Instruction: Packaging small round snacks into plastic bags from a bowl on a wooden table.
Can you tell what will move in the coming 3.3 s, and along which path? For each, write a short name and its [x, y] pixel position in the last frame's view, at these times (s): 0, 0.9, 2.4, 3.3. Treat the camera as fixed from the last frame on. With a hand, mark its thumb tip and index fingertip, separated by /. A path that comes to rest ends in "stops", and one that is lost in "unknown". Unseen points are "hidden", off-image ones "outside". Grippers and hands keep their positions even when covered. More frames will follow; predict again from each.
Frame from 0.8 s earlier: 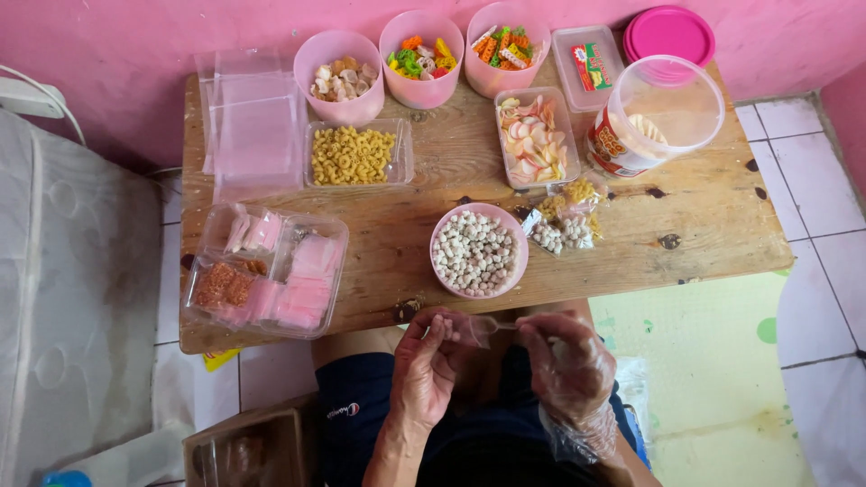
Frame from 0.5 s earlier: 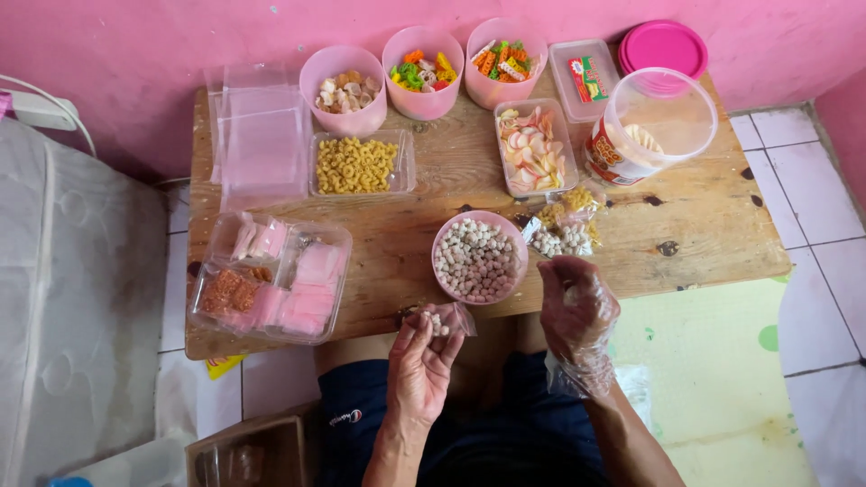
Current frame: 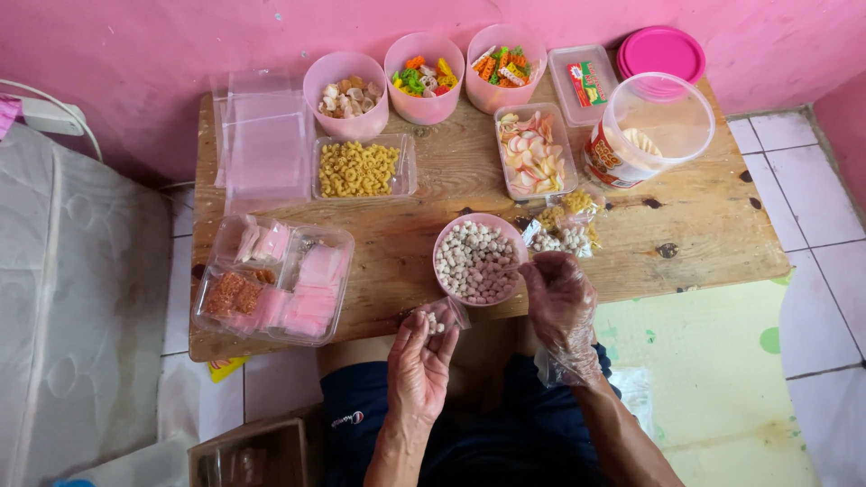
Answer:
small clear plastic spoon: [506, 275] [484, 298] [478, 315] [480, 318]
left hand: [423, 320]/[425, 313] [420, 320]/[424, 309] [446, 327]/[438, 323] [442, 329]/[445, 319]
right hand: [523, 266]/[534, 261] [514, 285]/[524, 280] [496, 312]/[508, 307] [496, 315]/[507, 315]

